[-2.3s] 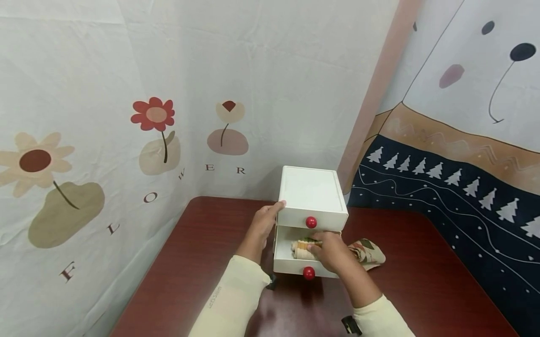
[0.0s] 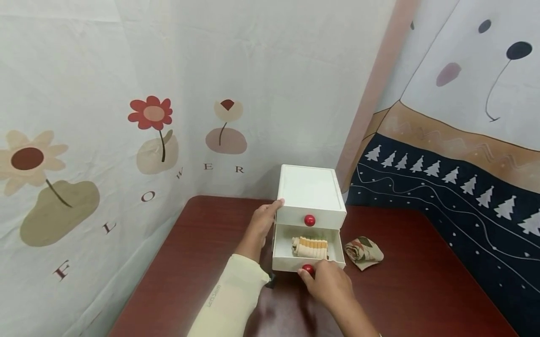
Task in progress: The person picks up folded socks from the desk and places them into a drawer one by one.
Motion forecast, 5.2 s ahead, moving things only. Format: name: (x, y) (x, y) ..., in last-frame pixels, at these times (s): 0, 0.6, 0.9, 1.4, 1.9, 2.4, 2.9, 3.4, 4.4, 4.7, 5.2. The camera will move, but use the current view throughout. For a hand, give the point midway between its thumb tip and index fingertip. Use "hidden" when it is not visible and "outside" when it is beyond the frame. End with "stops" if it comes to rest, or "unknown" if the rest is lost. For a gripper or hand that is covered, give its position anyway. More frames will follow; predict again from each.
white drawer with red knob: (308, 264) (306, 249) (306, 244) (306, 240) stops
right hand: (299, 278) (299, 264) (298, 256) (298, 248) (297, 245) (297, 244) (296, 245) (296, 256) (296, 257) (296, 259) (297, 268)

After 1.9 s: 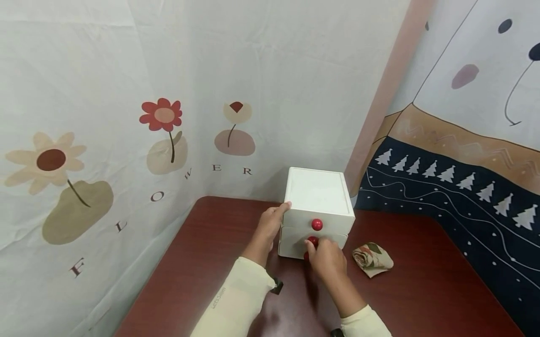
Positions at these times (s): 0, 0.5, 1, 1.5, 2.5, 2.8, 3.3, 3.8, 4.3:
white drawer with red knob: (304, 255) (304, 255) (304, 255) (304, 255) (307, 254) (309, 255) (310, 261) (310, 267) (311, 274)
right hand: (304, 248) (304, 248) (303, 249) (303, 260) (302, 261) (303, 263) (303, 272) (302, 279) (302, 288)

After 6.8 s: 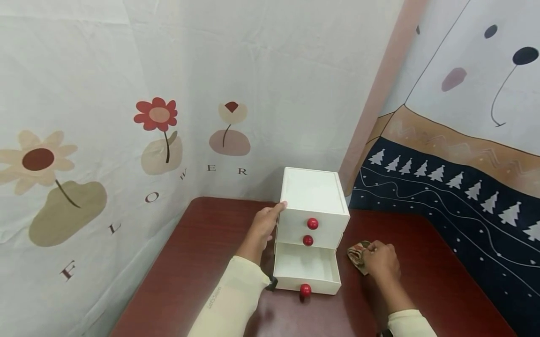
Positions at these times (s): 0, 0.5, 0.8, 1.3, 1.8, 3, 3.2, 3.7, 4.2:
rolled beige argyle sock: (359, 255) (358, 256) (359, 257) (358, 260) (358, 263) (330, 259) (322, 262) (311, 263) (305, 265)
right hand: (359, 252) (358, 251) (357, 254) (354, 257) (352, 257) (329, 253) (321, 255) (308, 256) (303, 260)

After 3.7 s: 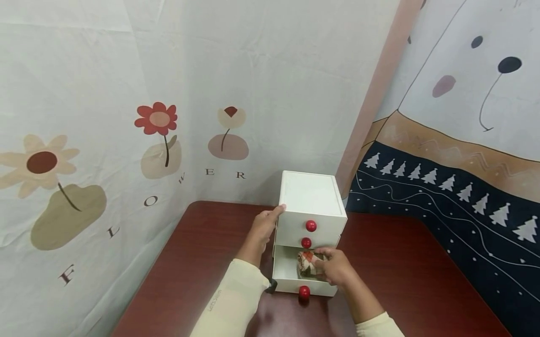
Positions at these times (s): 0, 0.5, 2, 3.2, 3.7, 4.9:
white drawer with red knob: (305, 286) (305, 286) (304, 284) (305, 274) (304, 266) (303, 254)
right hand: (306, 258) (301, 262) (295, 292) (299, 287) (297, 277) (297, 264)

